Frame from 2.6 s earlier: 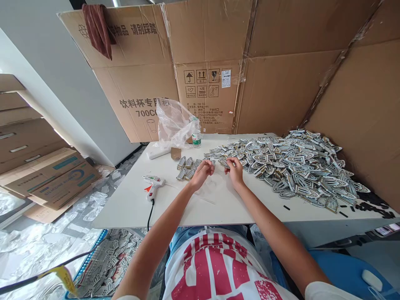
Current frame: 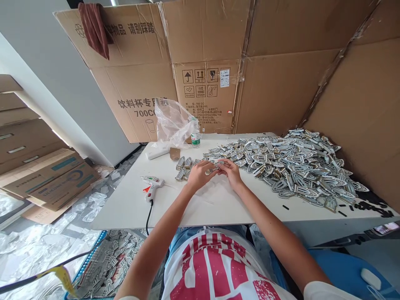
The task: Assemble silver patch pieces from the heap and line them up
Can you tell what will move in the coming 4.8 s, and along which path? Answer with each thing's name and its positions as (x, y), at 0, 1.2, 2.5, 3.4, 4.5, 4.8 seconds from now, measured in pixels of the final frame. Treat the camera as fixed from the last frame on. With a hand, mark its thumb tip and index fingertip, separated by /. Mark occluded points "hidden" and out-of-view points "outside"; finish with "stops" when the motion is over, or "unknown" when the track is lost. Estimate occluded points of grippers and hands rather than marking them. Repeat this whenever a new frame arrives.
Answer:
silver patch stack: (211, 170) (186, 172) (189, 170) stops
left hand: (217, 171)/(217, 169) (191, 173)/(189, 174) (208, 193)/(207, 189) (201, 192)/(211, 186) (213, 187)/(212, 182) (214, 186)/(213, 182)
right hand: (218, 164)/(219, 161) (230, 162)/(230, 163) (227, 169)/(231, 165) (237, 171)/(234, 165) unknown

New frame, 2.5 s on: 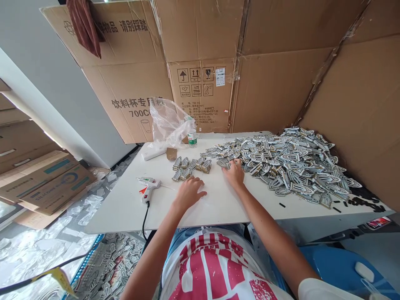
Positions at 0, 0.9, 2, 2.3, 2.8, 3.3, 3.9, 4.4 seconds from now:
left hand: (205, 193)/(204, 189) (198, 193)/(209, 186) (210, 188)/(209, 182) (211, 187)/(210, 182) (212, 185)/(210, 181) (231, 166)/(229, 165) (222, 160)/(217, 160) (220, 159)/(213, 159)
right hand: (224, 168)/(228, 164) (234, 171)/(231, 164) unknown

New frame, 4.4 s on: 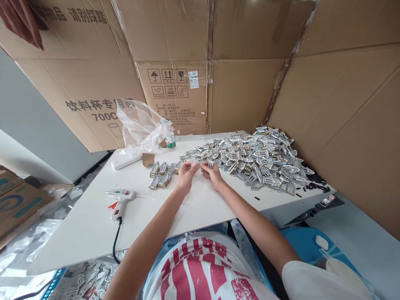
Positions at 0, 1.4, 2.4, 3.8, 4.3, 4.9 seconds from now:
left hand: (198, 164)/(192, 164) (200, 171)/(202, 169) (200, 172)/(203, 171) (204, 174)/(206, 171) (205, 174)/(208, 171) (203, 173)/(202, 174)
right hand: (201, 165)/(203, 167) (209, 163)/(211, 165) stops

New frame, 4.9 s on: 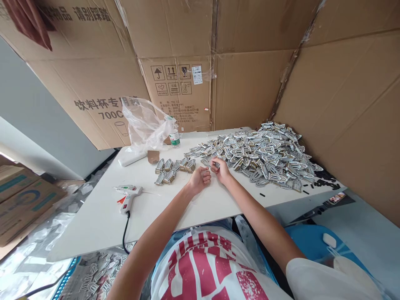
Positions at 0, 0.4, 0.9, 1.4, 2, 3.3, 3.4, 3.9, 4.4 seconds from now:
left hand: (207, 169)/(206, 170) (204, 167)/(205, 168) (206, 166)/(208, 166) (205, 165)/(206, 168) (203, 165)/(205, 166) (205, 163)/(204, 164) (206, 163)/(204, 165) (205, 165)/(201, 169) (208, 161)/(206, 169)

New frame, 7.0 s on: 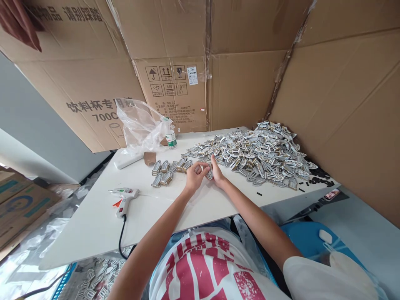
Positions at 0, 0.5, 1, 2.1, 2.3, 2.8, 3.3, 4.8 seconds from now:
silver patch stack: (209, 171) (210, 170) (208, 170) (207, 169) (201, 172) (199, 172) (199, 172) (206, 166)
left hand: (211, 167)/(208, 167) (210, 165)/(205, 163) (206, 163)/(200, 163) (213, 169)/(209, 175) (218, 178)/(215, 184) (216, 180)/(218, 183) (212, 172)/(213, 170) (207, 163)/(207, 176)
right hand: (212, 154)/(210, 170) (208, 155)/(209, 167) (204, 160)/(205, 166) (210, 162)/(209, 161) (203, 167)/(203, 164) (204, 167)/(203, 166) (205, 165)/(206, 164) (205, 160)/(205, 156)

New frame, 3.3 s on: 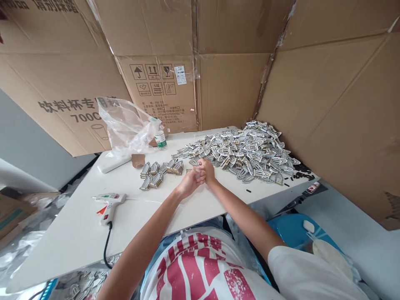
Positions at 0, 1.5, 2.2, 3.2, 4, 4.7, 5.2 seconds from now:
silver patch stack: (189, 172) (196, 167) (195, 166) (195, 166) (188, 174) stops
left hand: (202, 173)/(203, 171) (197, 164)/(197, 177) (197, 164)/(195, 179) (197, 167)/(195, 177) (216, 198)/(205, 199) (216, 208)/(211, 206) (216, 203)/(215, 201)
right hand: (196, 166)/(197, 165) (195, 161)/(195, 157) (196, 161)/(195, 158) (197, 161)/(196, 159) (196, 162)/(199, 159) (188, 170)/(190, 167) (198, 164)/(197, 162)

